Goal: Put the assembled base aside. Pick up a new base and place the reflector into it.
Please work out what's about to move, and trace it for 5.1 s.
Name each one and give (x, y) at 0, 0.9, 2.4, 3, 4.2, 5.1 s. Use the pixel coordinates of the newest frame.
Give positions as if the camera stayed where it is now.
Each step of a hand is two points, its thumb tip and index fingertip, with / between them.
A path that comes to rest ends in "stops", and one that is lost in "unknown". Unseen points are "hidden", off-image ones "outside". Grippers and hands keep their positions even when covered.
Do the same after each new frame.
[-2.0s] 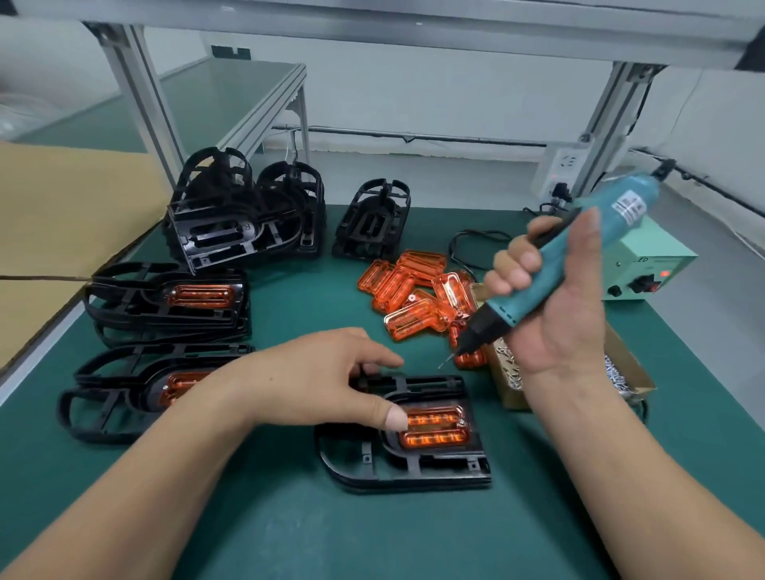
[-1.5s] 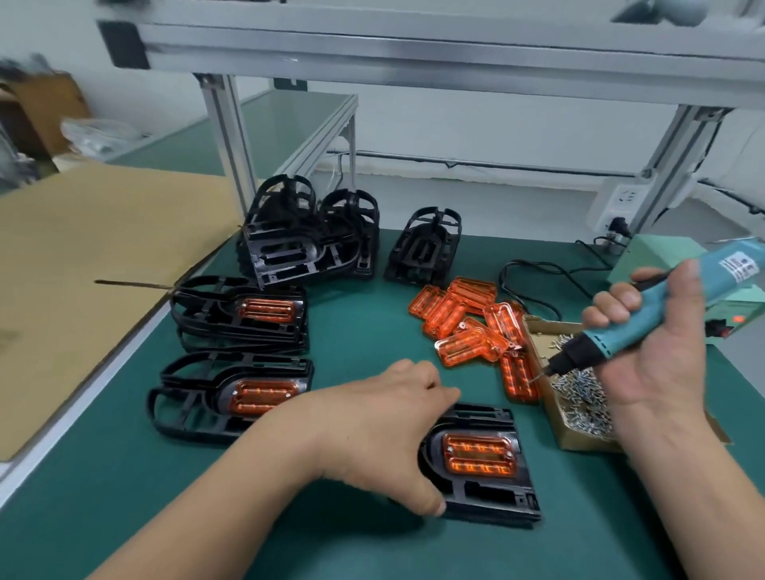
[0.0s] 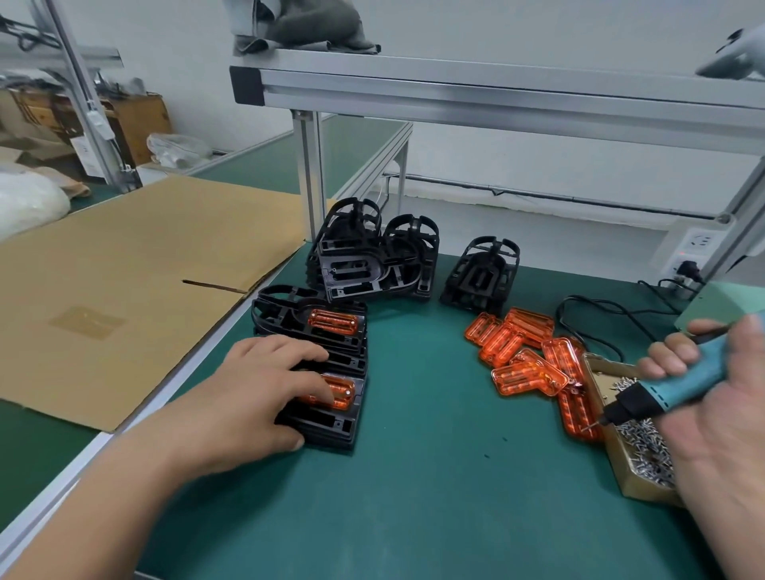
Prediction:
teal electric screwdriver: (705, 368) (721, 360) (747, 360) stops
black plastic base with fitted orange reflector: (301, 398) (285, 371) stops
black plastic base: (368, 271) (380, 278) (435, 470) (490, 489) (522, 490) (522, 490)
orange reflector: (519, 378) (519, 378) (519, 378) (519, 378) (520, 381) (510, 393)
left hand: (308, 440)/(336, 393) (390, 314)/(378, 238) (435, 384)/(468, 365) (441, 406)/(470, 389) (521, 379)/(511, 350) (503, 394)/(508, 378)
right hand: (745, 315)/(695, 329) (747, 312)/(703, 328) (762, 314)/(718, 330) stops

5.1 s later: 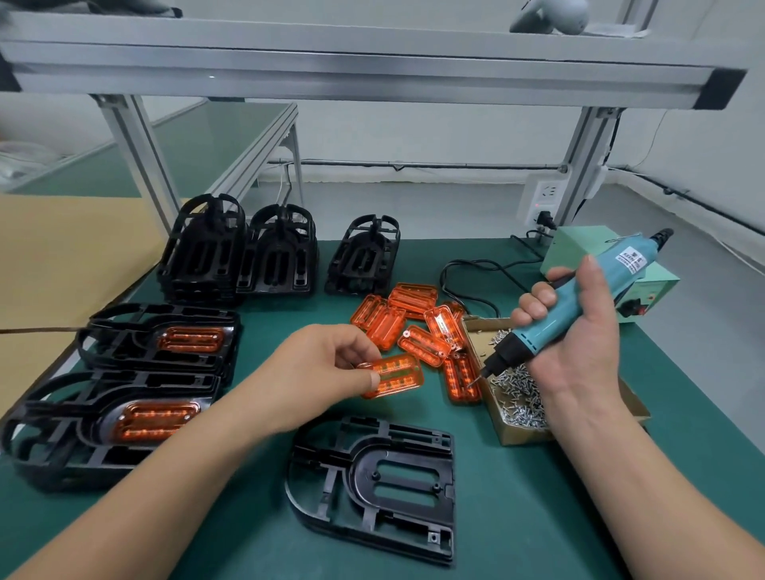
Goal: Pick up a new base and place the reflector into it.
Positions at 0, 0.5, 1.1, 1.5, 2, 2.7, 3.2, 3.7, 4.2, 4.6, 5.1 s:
black plastic base: (377, 486) (377, 486) (377, 486) (377, 486) (377, 486) (387, 501) (385, 501) (387, 507) (392, 506) (391, 501) (387, 515)
orange reflector: (391, 375) (383, 384) (377, 397) (403, 433) (408, 478) (409, 490) (407, 490) (408, 496) (412, 495) (410, 492) (410, 504)
left hand: (379, 381)/(383, 362) (375, 403)/(402, 363) (359, 386)/(377, 359) (387, 444)/(405, 394) (396, 498)/(408, 453) (401, 494)/(409, 480) (385, 485)/(419, 464) (413, 506)/(441, 463) (407, 505)/(443, 457) (401, 511)/(428, 460) (408, 495)/(442, 468)

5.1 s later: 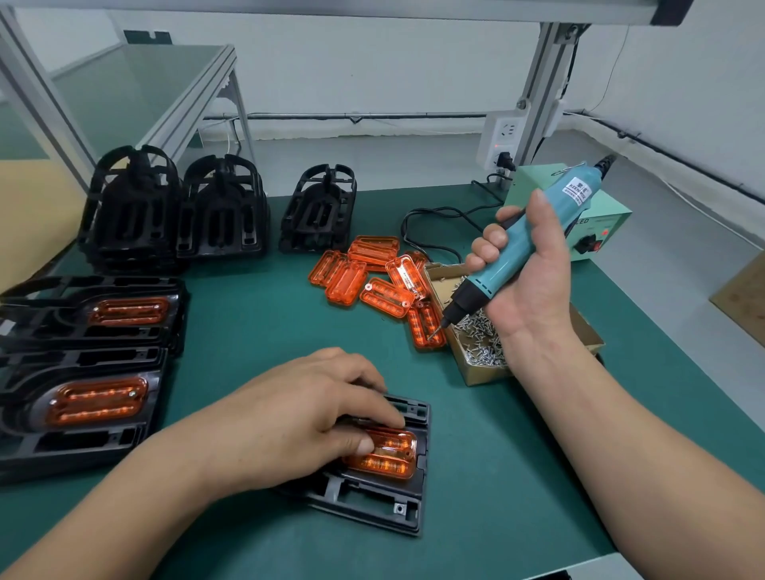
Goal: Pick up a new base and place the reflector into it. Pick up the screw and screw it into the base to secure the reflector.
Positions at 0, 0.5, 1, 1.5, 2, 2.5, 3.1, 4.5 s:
teal electric screwdriver: (526, 243) (530, 241) (449, 270) (443, 281) (464, 266) (531, 245) (606, 240) (526, 242)
black plastic base: (356, 464) (343, 429) (339, 408) (347, 419) (349, 428) (364, 433) stops
orange reflector: (380, 451) (367, 407) (358, 379) (372, 396) (374, 409) (390, 420) stops
left hand: (376, 443)/(408, 414) (354, 389)/(362, 366) (369, 385)/(343, 352) (385, 363)/(357, 365) (399, 385)/(359, 367) (427, 396)/(407, 356) (511, 350)/(513, 342) (377, 343)/(375, 337)
right hand: (527, 197)/(503, 220) (534, 192)/(507, 216) (407, 276)/(409, 260) (402, 277)/(404, 272) (427, 246)/(428, 249) (516, 205)/(509, 218) (632, 193)/(607, 212) (529, 192)/(509, 210)

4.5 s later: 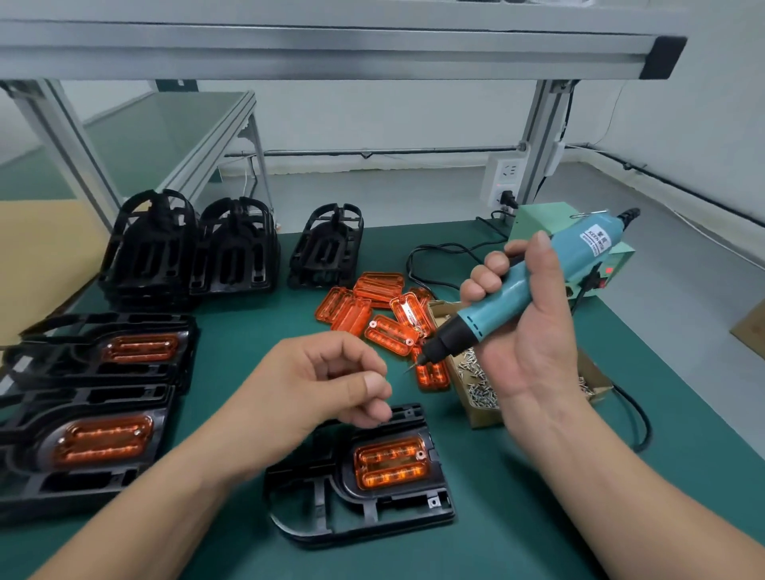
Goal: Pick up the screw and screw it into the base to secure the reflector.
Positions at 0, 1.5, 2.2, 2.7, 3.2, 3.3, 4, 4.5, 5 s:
small silver screw: hidden (393, 387) (393, 387) (390, 379) (376, 357) (373, 357) (377, 365) (384, 373) (390, 372)
left hand: (378, 386)/(377, 379) (394, 396)/(389, 386) (398, 399)/(390, 387) (393, 389)/(387, 376) (377, 375)/(371, 357) (374, 373)/(371, 355) (384, 374)/(372, 360) (386, 386)/(386, 370) (381, 385)/(377, 355)
right hand: (527, 237)/(508, 254) (540, 236)/(512, 253) (559, 238)/(516, 251) (562, 240)/(506, 248) (548, 247)/(512, 245) (547, 247)/(510, 245) (541, 251)/(508, 249) (532, 247)/(500, 262) (544, 239)/(515, 257)

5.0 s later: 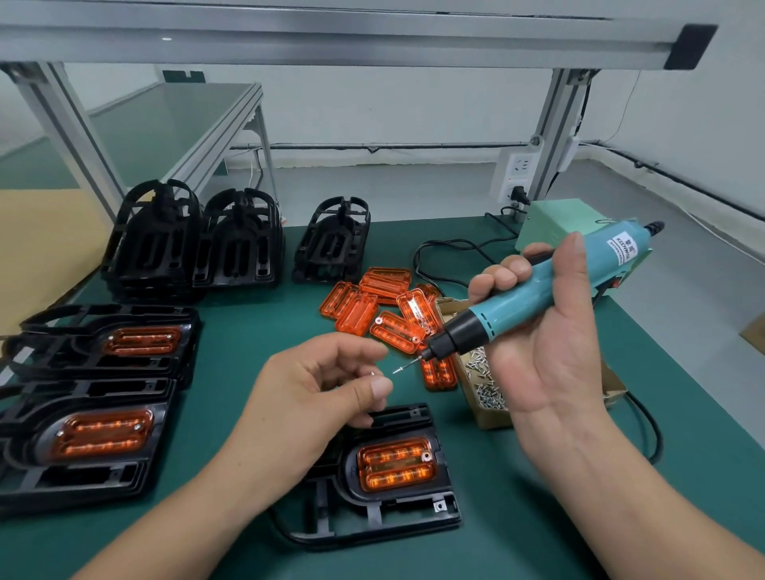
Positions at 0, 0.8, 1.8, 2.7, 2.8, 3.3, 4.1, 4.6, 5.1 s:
teal electric screwdriver: (540, 291) (502, 291) (544, 281) (547, 288) (547, 287) (549, 283) (541, 283) (499, 294) (491, 290)
small silver screw: (397, 371) (428, 449) (412, 416) (410, 405) (409, 405) (407, 406) (427, 423) (428, 450) (425, 453)
left hand: (388, 384)/(384, 353) (398, 453)/(401, 443) (390, 411)/(404, 400) (401, 414)/(400, 417) (402, 415)/(402, 417) (401, 415)/(401, 414) (389, 406)/(390, 394) (415, 456)/(417, 449) (416, 452)/(422, 451)
right hand: (562, 235)/(531, 253) (462, 274)/(463, 291) (523, 252)/(511, 267) (535, 247)/(523, 264) (536, 247)/(524, 263) (527, 248)/(519, 263) (512, 249)/(500, 266) (457, 281)/(457, 296) (436, 293)/(443, 311)

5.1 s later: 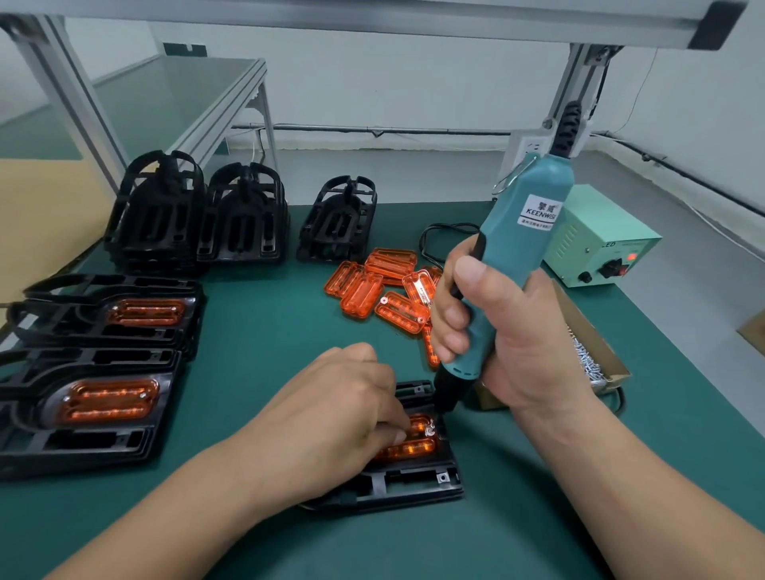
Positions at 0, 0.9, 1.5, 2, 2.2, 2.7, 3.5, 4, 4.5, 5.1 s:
teal electric screwdriver: (504, 265) (430, 280) (548, 249) (554, 269) (548, 272) (551, 274) (548, 274) (537, 269) (525, 277) (473, 289)
small silver screw: hidden hidden hidden hidden hidden (401, 371) (402, 372) (392, 360) (391, 376) (367, 437)
left hand: (421, 427)/(425, 427) (412, 435)/(399, 440) (414, 426)/(425, 418) (393, 376)/(390, 368) (386, 367)/(387, 365) (396, 381)/(402, 357) (402, 383)/(404, 364) (390, 366)/(390, 339) (361, 345)/(378, 330) (364, 389)/(375, 388)
right hand: (449, 267)/(454, 286) (370, 319)/(402, 345) (493, 238)/(483, 258) (550, 218)/(531, 236) (552, 217)/(525, 235) (565, 217)/(532, 237) (556, 219)/(526, 239) (533, 224)/(505, 237) (521, 230)/(498, 247) (435, 271)/(429, 280)

